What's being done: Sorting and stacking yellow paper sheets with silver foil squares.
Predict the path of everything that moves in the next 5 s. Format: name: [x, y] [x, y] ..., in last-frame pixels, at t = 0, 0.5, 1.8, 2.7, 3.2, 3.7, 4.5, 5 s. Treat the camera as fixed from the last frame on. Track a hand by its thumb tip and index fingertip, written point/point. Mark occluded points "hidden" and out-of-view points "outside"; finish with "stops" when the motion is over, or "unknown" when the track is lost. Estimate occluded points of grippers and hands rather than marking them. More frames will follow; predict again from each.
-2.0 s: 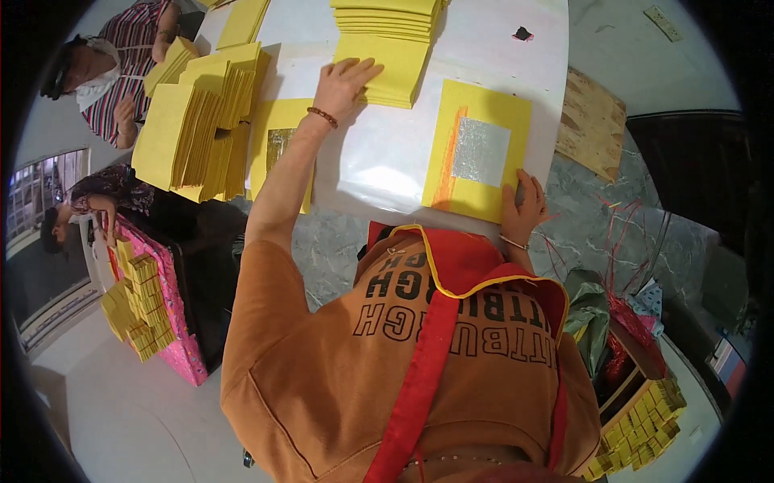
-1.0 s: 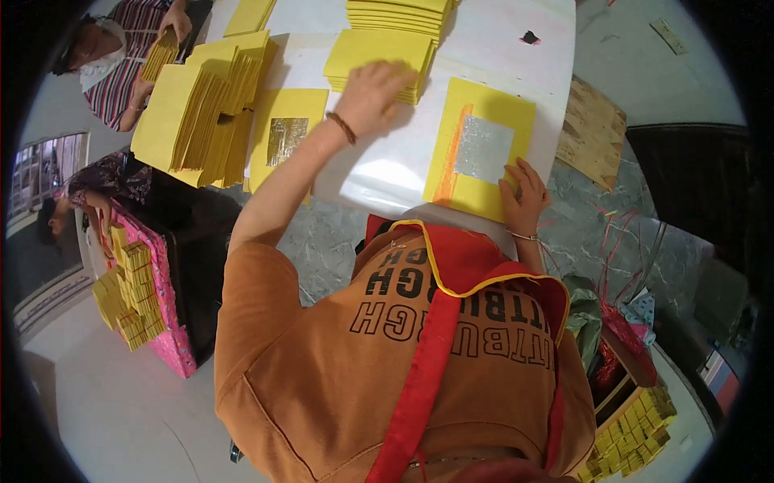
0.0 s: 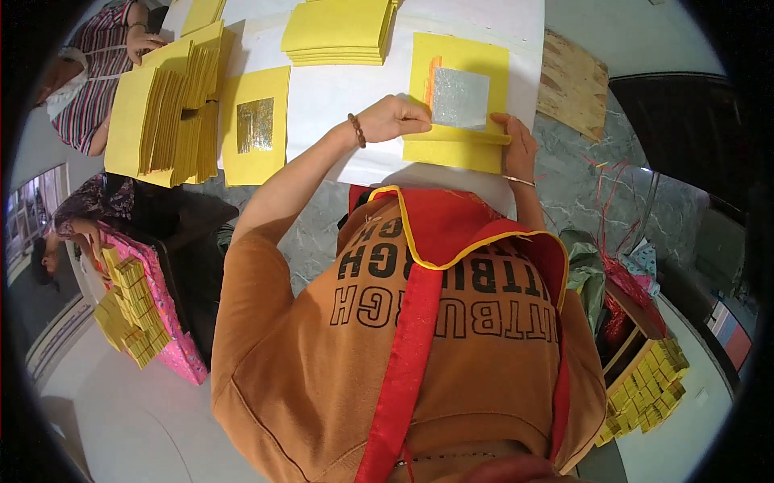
yellow foil paper bundle: [458, 103] [455, 106] [462, 116] [458, 105] [460, 107] [457, 102] [465, 102] [384, 26]
left hand: [428, 128]/[425, 128] [425, 122]/[426, 125] [414, 129]/[418, 124] [418, 113]/[403, 75] [432, 136]/[455, 120] [431, 143]/[438, 131] [452, 130]/[466, 112] [361, 45]/[381, 15]
right hand: [513, 121]/[495, 119] [495, 144]/[498, 120] [488, 147]/[492, 137] [485, 132]/[493, 118] [477, 133]/[488, 123] [454, 139]/[457, 113] [455, 146]/[480, 110] [483, 151]/[506, 118]

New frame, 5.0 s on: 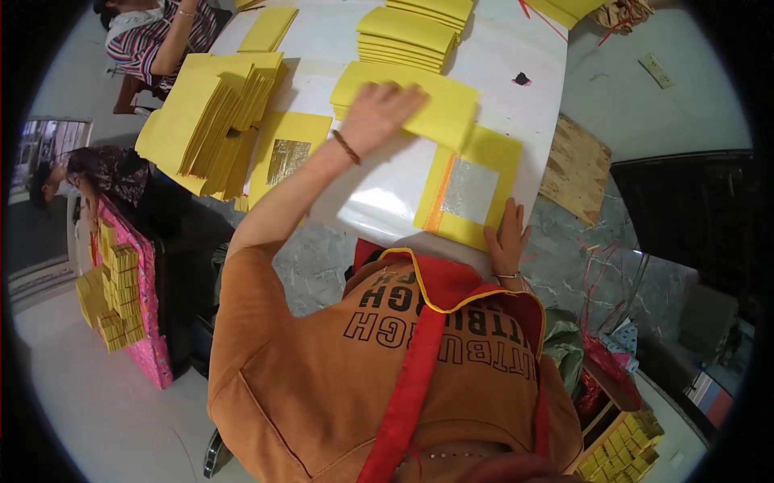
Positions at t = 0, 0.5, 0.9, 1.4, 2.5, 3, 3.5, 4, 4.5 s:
yellow foil paper bundle: [426, 106] [391, 93] [390, 94] [382, 89] stops
left hand: [401, 117]/[425, 94] [362, 114]/[388, 89] [367, 121]/[390, 83] [433, 227]/[450, 207] [438, 195]/[437, 197] [421, 194]/[448, 188] [437, 187]/[430, 184] [434, 179]/[427, 171] [445, 233]/[464, 206]
right hand: [485, 229]/[510, 202] [482, 229]/[501, 205] [481, 225]/[502, 199] [477, 223]/[486, 204] [492, 215]/[498, 196] [495, 216]/[507, 201] [491, 214]/[503, 198] [486, 210]/[497, 195] [484, 213]/[503, 195]

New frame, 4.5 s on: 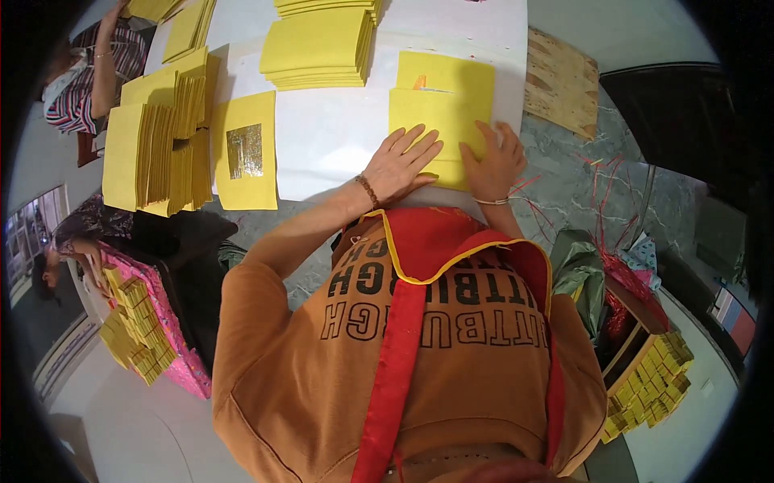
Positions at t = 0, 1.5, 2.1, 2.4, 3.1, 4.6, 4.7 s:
yellow foil paper bundle: [439, 126] [328, 42] [313, 41] stops
left hand: [428, 176]/[441, 144] [308, 70]/[328, 39] [339, 81]/[348, 40] [402, 144]/[398, 110] [421, 159]/[419, 151] [407, 151]/[424, 134] [402, 146]/[424, 131]

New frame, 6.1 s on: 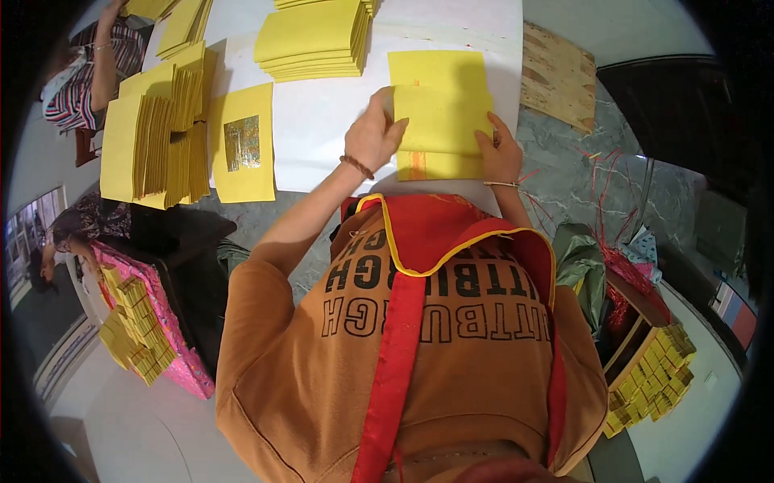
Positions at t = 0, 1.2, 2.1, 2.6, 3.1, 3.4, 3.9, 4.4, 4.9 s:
yellow foil paper bundle: [441, 120] [444, 115] [323, 36] [308, 28] stops
left hand: [405, 124]/[393, 94] [432, 135]/[445, 118] [299, 63]/[316, 30] [319, 72]/[329, 30] [392, 126]/[394, 94] [416, 169]/[428, 142] [415, 177]/[431, 143] [422, 174]/[430, 121] [422, 169]/[434, 135]
right hand: [477, 135]/[490, 115] [499, 147]/[506, 129] [486, 148]/[493, 132] [493, 144]/[496, 131] [484, 145]/[491, 132] [480, 148]/[482, 134] [498, 138]/[491, 125] [496, 137]/[492, 123] [481, 147]/[478, 134]

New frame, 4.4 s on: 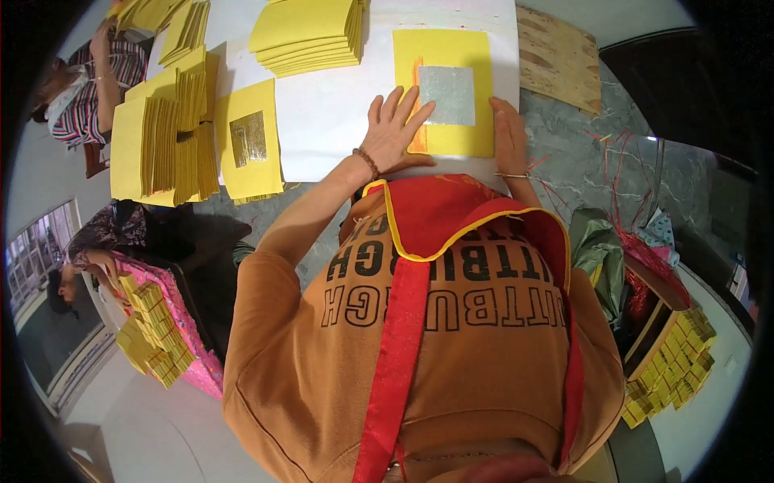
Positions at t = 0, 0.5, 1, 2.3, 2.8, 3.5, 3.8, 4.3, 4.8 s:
yellow foil paper bundle: [444, 94] [445, 93] [445, 93] [445, 90] [442, 121] [441, 104] stops
left hand: [429, 157]/[432, 103] [429, 152]/[437, 117] [429, 128]/[428, 127] [413, 133]/[424, 113] [400, 150]/[413, 138] [402, 103]/[389, 102] [399, 102]/[385, 89] [450, 158]/[456, 118] [438, 139]/[442, 108]
right hand: [500, 115]/[494, 102] [486, 126]/[482, 114] [497, 117]/[481, 111] [476, 125]/[482, 110] [476, 162]/[475, 147] [473, 113]/[483, 96] [471, 114]/[482, 97] [466, 113]/[476, 93] [439, 133]/[448, 104]

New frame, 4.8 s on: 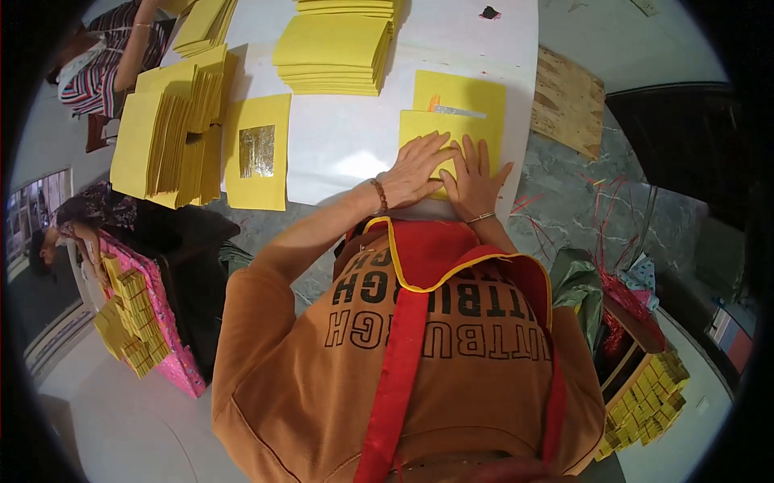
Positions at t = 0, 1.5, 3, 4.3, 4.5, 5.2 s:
yellow foil paper bundle: [447, 142] [343, 49] [332, 42] stops
left hand: [442, 180]/[451, 151] [325, 72]/[346, 51] [420, 185]/[449, 168] [417, 150]/[413, 137] [416, 146]/[411, 133] [420, 145]/[428, 112]
right hand: [443, 173]/[457, 146] [520, 159]/[509, 152] [480, 163]/[483, 146] [492, 168]/[505, 154] [491, 160]/[506, 142] [487, 151]/[495, 136]

